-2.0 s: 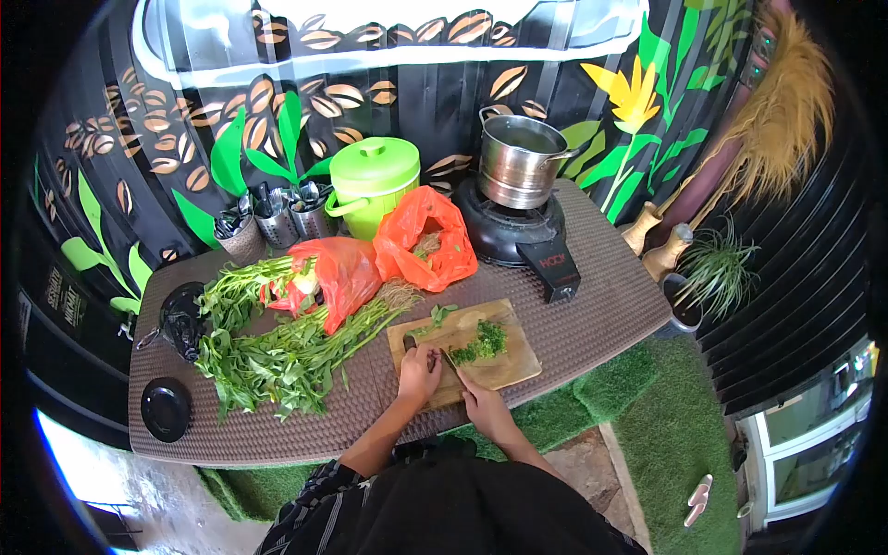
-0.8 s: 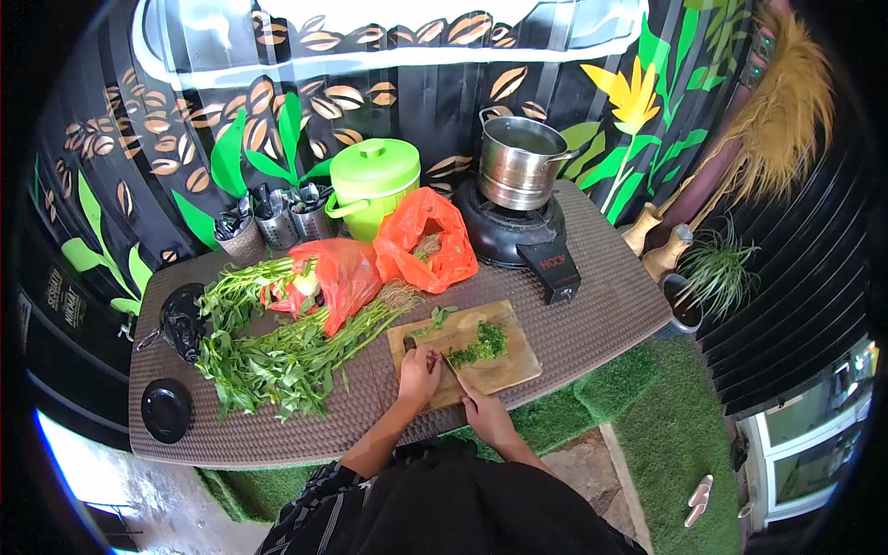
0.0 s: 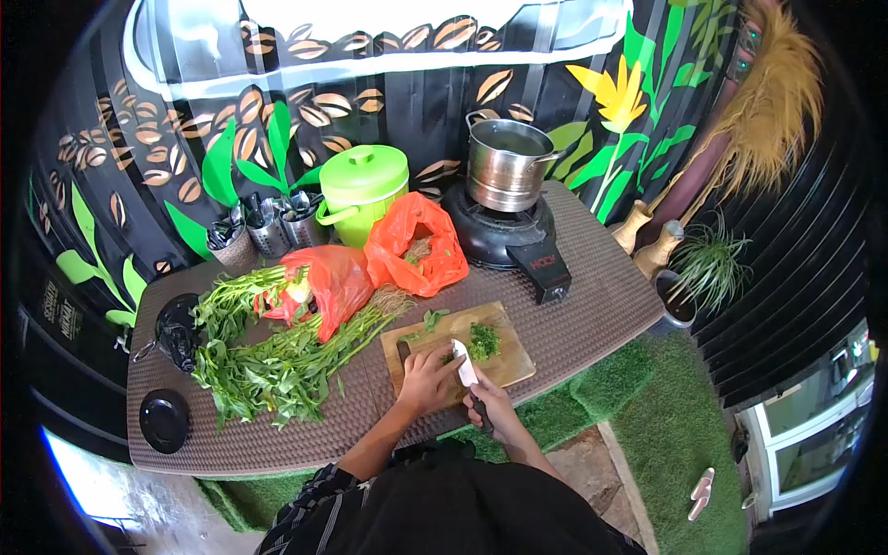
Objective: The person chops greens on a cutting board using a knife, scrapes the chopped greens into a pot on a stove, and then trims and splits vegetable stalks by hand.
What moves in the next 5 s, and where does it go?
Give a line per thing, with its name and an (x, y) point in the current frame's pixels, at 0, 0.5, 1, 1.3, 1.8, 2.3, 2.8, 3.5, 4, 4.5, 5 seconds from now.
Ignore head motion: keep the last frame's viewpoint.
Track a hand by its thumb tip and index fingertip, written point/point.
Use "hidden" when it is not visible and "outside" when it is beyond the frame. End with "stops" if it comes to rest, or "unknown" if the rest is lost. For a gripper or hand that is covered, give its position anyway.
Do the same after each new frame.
kitchen knife with dark handle: (469, 376) (474, 381) (480, 393) (456, 397) (481, 361) (499, 359) (494, 360) (480, 358) (470, 375) stops
small leafy green sprig: (431, 321) (431, 321) (431, 321) (431, 321) (431, 321) (431, 321) (431, 321) (431, 323) (447, 349) (453, 360) (449, 358)
left hand: (445, 379)/(458, 358) (441, 373)/(450, 347) (439, 376)/(450, 354) (432, 374)/(442, 345) (433, 373)/(441, 353) (442, 371)/(447, 364) (434, 357)/(431, 344) (421, 341)/(417, 335) (433, 370)/(433, 363) (435, 377)/(445, 371) (435, 377)/(445, 371)
right hand: (471, 386)/(472, 363) (475, 401)/(477, 367) (483, 411)/(487, 378) (466, 415)/(465, 406) (486, 375)/(487, 367) (501, 377)/(501, 369) (488, 374)/(489, 376) (477, 376)/(477, 374) (475, 395)/(479, 389) (476, 392)/(478, 385) (473, 387)/(472, 374)

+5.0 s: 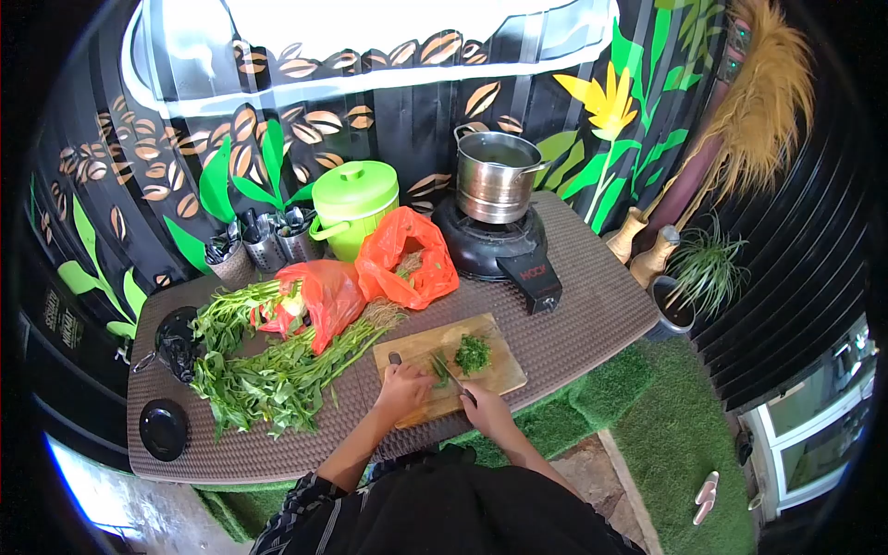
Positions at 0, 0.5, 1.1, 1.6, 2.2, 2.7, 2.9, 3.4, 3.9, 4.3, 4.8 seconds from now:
kitchen knife with dark handle: (455, 383) (473, 392) (460, 391) (463, 393) (468, 392) (464, 391) (463, 389) (466, 391) (453, 393) stops
left hand: (425, 388)/(436, 382) (441, 392)/(437, 382) (432, 386)/(439, 382) (435, 383)/(436, 380) (438, 380)/(436, 375) stops
right hand: (462, 397)/(462, 385) (480, 412)/(483, 400) (473, 406)/(467, 393) (476, 412)/(473, 398) (480, 414)/(479, 400) (476, 413)/(476, 398) (473, 415)/(472, 393) (470, 414)/(468, 387) (464, 422)/(456, 392) (464, 417)/(456, 387) (468, 415)/(462, 388)

